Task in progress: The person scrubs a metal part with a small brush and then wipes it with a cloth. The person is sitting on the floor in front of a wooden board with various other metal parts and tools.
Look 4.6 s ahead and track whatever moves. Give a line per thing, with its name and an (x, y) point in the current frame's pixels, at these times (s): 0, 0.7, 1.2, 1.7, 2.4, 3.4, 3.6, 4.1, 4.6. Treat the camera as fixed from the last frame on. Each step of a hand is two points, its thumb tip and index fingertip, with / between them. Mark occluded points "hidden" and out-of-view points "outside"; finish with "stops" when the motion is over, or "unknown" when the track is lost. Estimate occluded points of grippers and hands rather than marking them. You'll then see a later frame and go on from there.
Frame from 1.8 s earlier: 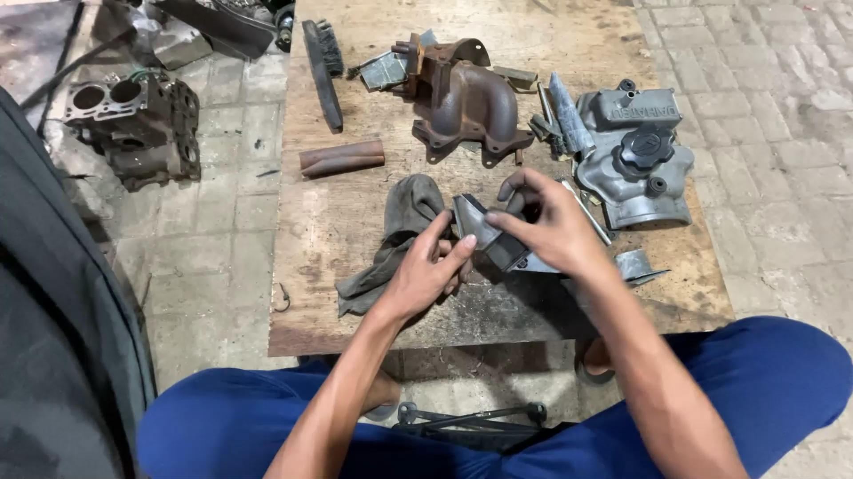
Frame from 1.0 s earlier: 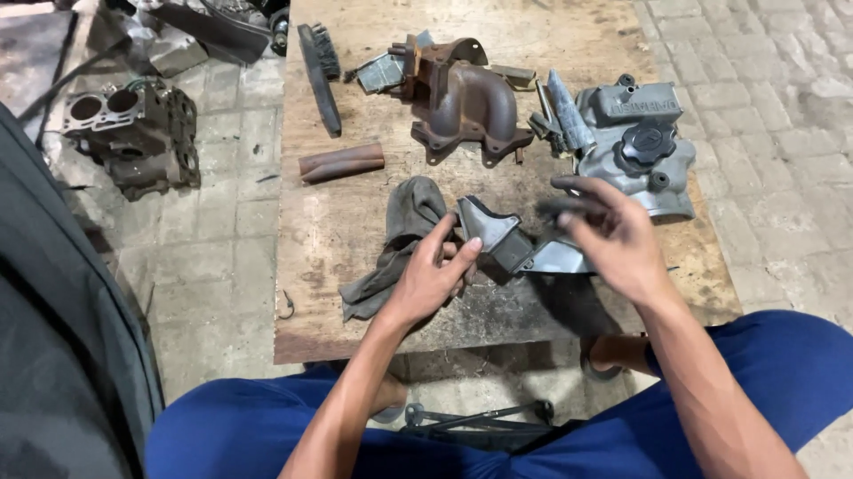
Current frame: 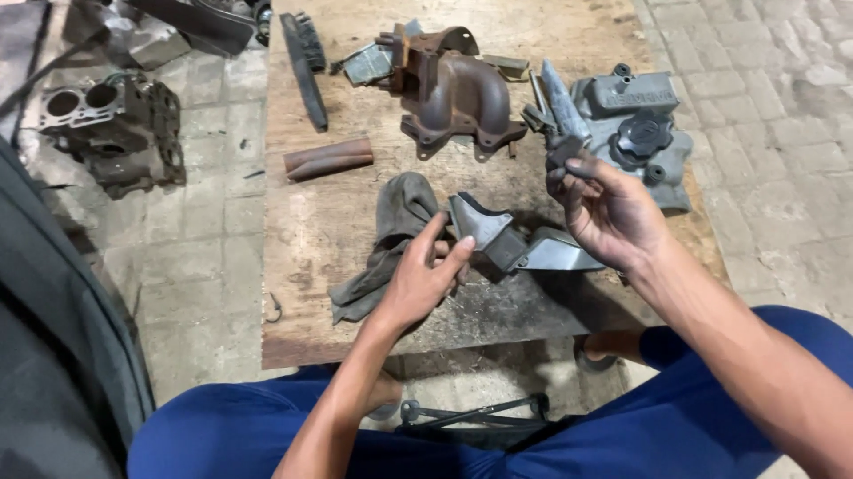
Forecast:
small dark piece of sandpaper: (565, 152) (543, 186) (518, 214) (513, 215) (511, 215) (516, 212) (518, 217) (521, 204) (519, 211)
right hand: (576, 161)/(565, 156) (552, 179)/(552, 169) (524, 212)/(521, 196) (503, 218)/(502, 210) (507, 222)/(502, 219) (507, 220)/(506, 222) (512, 230)/(511, 225) (508, 209)/(510, 210) (512, 222)/(514, 208)

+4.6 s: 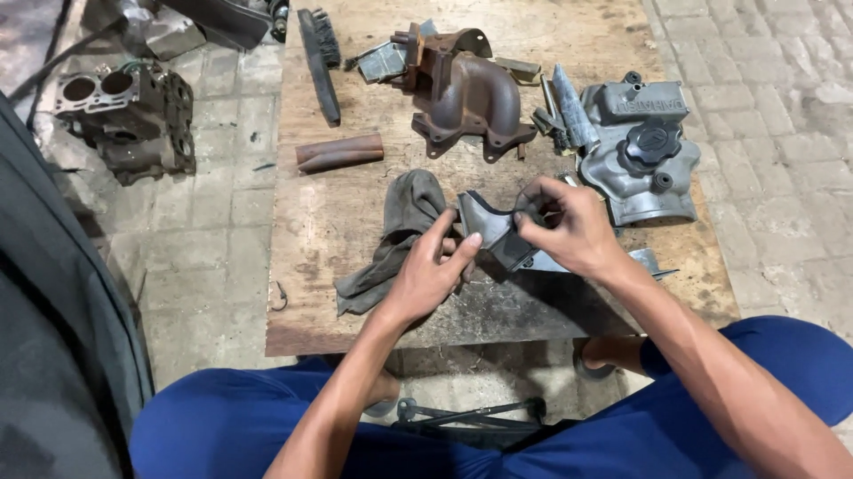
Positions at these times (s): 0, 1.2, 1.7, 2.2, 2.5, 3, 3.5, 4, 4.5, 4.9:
small dark piece of sandpaper: (528, 210) (529, 211) (529, 210) (534, 200) (535, 205) (536, 201) (529, 206) (531, 204) (533, 206) (540, 195)
right hand: (520, 220)/(523, 207) (529, 209)/(526, 205) (516, 220)/(527, 205) (522, 207)/(525, 200) (524, 215)/(527, 205) (525, 208)/(529, 199) (517, 218)/(524, 209) (522, 212)/(529, 205) (524, 217)/(529, 205) (540, 196)/(541, 173)

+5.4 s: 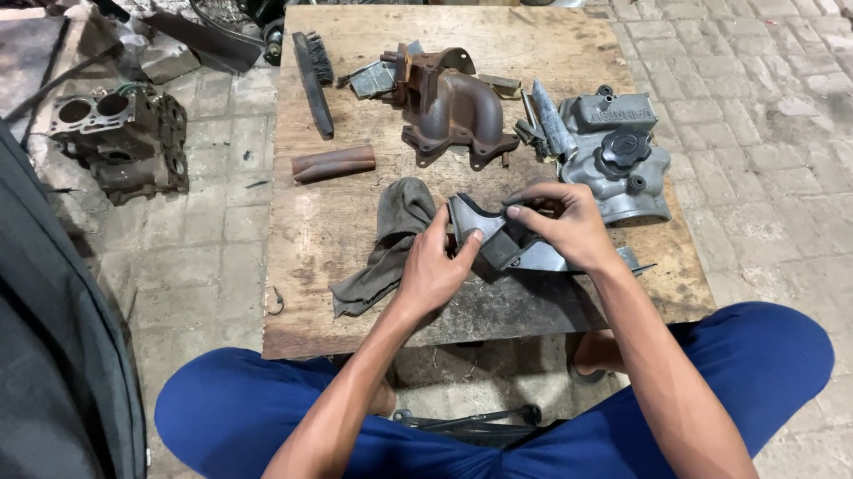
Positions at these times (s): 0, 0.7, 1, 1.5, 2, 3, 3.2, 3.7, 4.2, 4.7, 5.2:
right hand: (513, 213)/(512, 201) (510, 203)/(513, 197) (515, 201)/(516, 191) (505, 217)/(507, 211) (503, 213)/(507, 206) (506, 207)/(510, 205) (504, 221)/(508, 205) (510, 202)/(520, 183) (527, 202)/(537, 178) (504, 220)/(510, 200) (500, 218)/(510, 212)

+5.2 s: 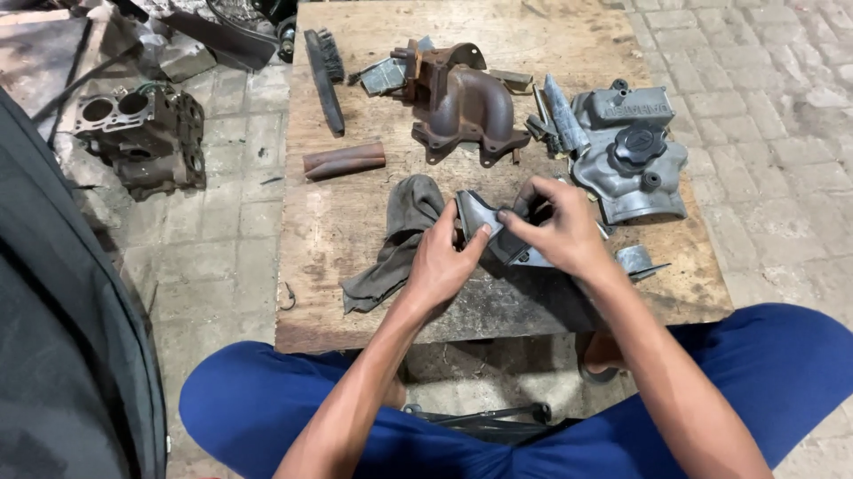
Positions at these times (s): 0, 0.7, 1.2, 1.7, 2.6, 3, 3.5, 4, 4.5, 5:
right hand: (509, 216)/(519, 211) (517, 223)/(508, 185) (528, 223)/(518, 188) (513, 213)/(504, 192) (517, 221)/(515, 206) (509, 222)/(507, 205) (509, 221)/(506, 203) (496, 215)/(493, 195) (513, 219)/(504, 190) (503, 211)/(505, 197)

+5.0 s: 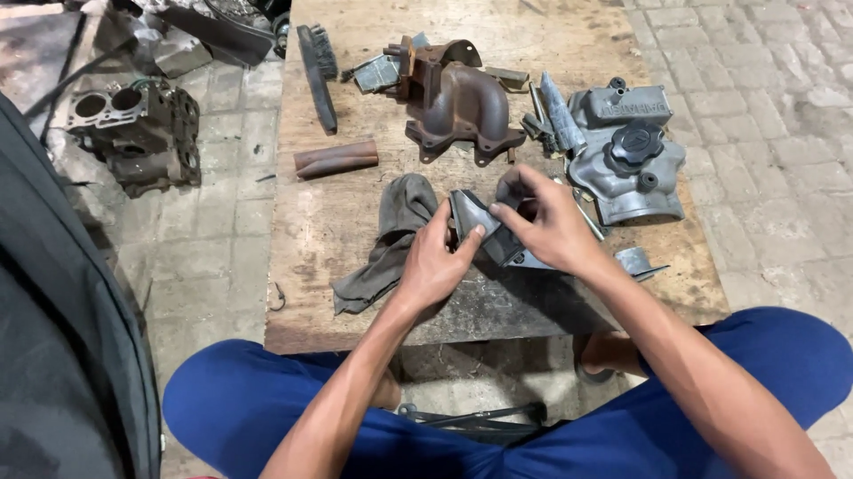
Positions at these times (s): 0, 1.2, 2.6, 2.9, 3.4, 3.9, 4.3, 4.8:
right hand: (497, 209)/(498, 194) (495, 203)/(490, 179) (517, 218)/(510, 218) (521, 223)/(514, 220) (516, 215)/(512, 208) (505, 214)/(499, 208) (498, 218)/(492, 212) (496, 215)/(500, 205)

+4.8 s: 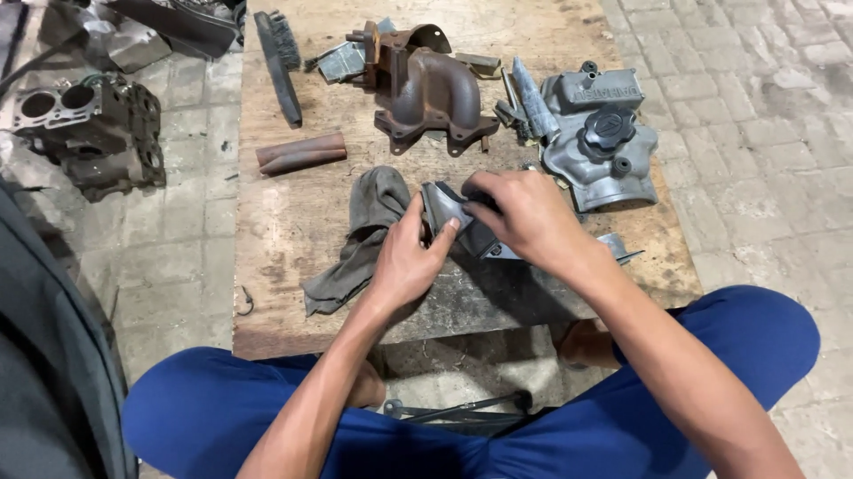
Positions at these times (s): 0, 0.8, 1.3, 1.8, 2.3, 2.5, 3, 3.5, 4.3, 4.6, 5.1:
silver metal mounting bracket: (477, 236) (476, 234) (480, 235) (480, 235) (447, 216) (444, 211) (481, 233) stops
right hand: (474, 209)/(477, 198) (466, 207)/(466, 188) (480, 208)/(459, 179) (469, 200)/(457, 181) (456, 208)/(462, 198) (455, 207)/(461, 198) (472, 209)/(471, 190) (480, 211)/(477, 199) (481, 209)/(478, 197) (481, 208)/(480, 205) (485, 213)/(477, 204)

